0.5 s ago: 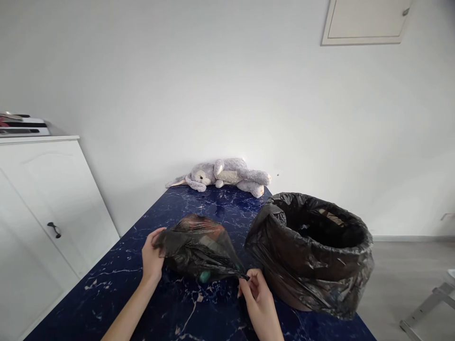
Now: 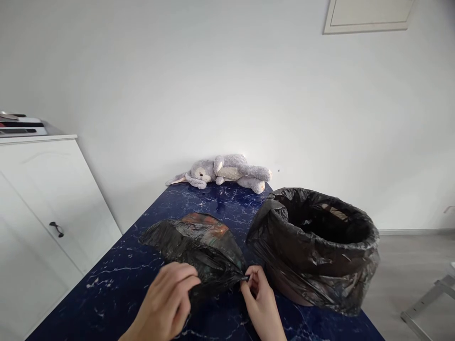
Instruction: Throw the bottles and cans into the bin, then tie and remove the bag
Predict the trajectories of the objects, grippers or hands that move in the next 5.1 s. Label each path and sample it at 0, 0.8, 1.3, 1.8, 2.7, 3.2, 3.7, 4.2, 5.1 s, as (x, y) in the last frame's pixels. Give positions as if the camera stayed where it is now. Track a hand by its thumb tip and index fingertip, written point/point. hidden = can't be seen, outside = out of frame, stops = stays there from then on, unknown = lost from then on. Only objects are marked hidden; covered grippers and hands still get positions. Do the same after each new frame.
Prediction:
small black plastic bag: (199, 254) (201, 257) (204, 269) (204, 270) (195, 276) (195, 277) (197, 277) (197, 277) (204, 279)
clear water bottle with teal cap: hidden hidden (193, 261) (192, 259) (146, 247) (118, 240) (125, 234) stops
left hand: (182, 281)/(196, 273) (199, 298)/(207, 283) (193, 286)/(203, 271) (198, 269)/(214, 260) unknown
right hand: (242, 277)/(245, 281) (238, 281)/(238, 281) (238, 282)/(237, 280) (235, 279)/(237, 283) (238, 282)/(237, 282) (237, 282)/(237, 282) (237, 283)/(237, 283) (237, 282)/(237, 281) (242, 285)/(248, 290)

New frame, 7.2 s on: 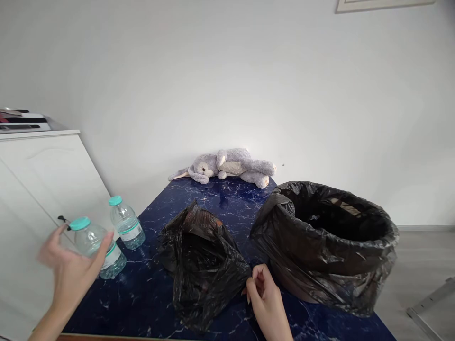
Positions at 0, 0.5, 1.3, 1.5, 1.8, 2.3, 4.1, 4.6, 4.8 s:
orange soda can: hidden hidden (213, 226) (212, 232) (212, 239) (214, 239) (137, 252) (141, 251) (137, 250)
left hand: (113, 235)/(76, 224) (210, 259)/(220, 251) (213, 234)/(216, 226) (215, 242)/(214, 235) (213, 254)/(217, 239) (209, 254)/(216, 241) (151, 255)/(122, 238) (161, 283)/(156, 261) (159, 272)/(153, 253)
right hand: (249, 273)/(254, 285) (247, 272)/(252, 285) (247, 270)/(251, 285) (246, 270)/(250, 285) (246, 272)/(251, 286) (246, 271)/(251, 286) (236, 273)/(236, 263) stops

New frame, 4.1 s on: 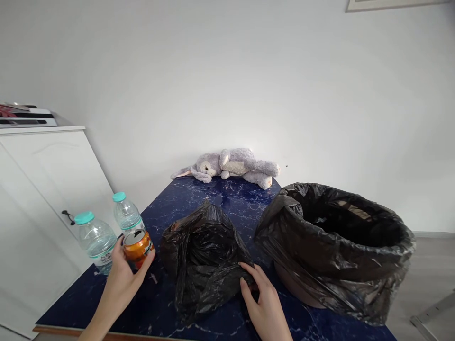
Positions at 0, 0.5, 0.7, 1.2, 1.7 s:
left hand: (152, 253)/(123, 234) (162, 281)/(157, 258) (160, 270)/(154, 251) (156, 266)/(147, 251) (158, 270)/(156, 260)

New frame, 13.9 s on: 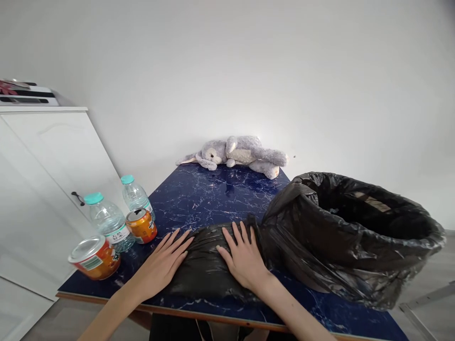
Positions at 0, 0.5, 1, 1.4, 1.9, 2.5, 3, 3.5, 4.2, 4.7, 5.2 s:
small black plastic bag: (212, 263) (208, 262) (227, 267) (237, 265) (232, 259) (235, 264) (227, 265) (237, 238) (246, 212) (261, 202) (254, 208)
left hand: (186, 255)/(195, 237) (166, 289)/(160, 256) (186, 317)/(184, 283) (219, 277)/(229, 249) (218, 289)/(225, 253) (212, 255)/(216, 234) (207, 255)/(215, 237) (176, 269)/(181, 248) stops
right hand: (218, 248)/(223, 229) (204, 276)/(211, 243) (211, 266)/(204, 258) (245, 275)/(264, 239) (238, 313)/(223, 289) (239, 279)/(241, 246) (227, 263)/(227, 240) unknown

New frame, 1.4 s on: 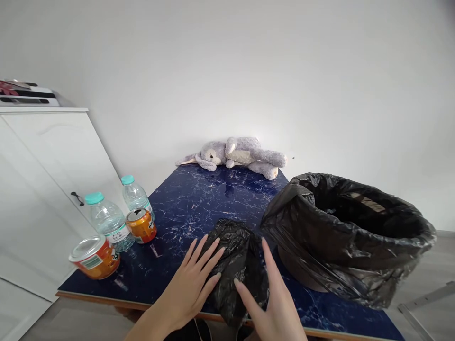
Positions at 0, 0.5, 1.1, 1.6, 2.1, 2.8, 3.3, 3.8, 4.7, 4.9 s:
small black plastic bag: (235, 265) (230, 260) (232, 264) (226, 265) (235, 239) (245, 213) (259, 203) (253, 209) stops
left hand: (217, 278)/(227, 250) (216, 289)/(223, 253) (211, 255)/(215, 234) (206, 256)/(214, 238) (174, 269)/(180, 249) (174, 270)/(179, 250) (174, 270)/(179, 250) (174, 271)/(181, 249) (190, 313)/(177, 266) (190, 316)/(177, 267)
right hand: (242, 275)/(262, 240) (236, 313)/(221, 289) (237, 279)/(238, 246) (225, 263)/(226, 241) unknown

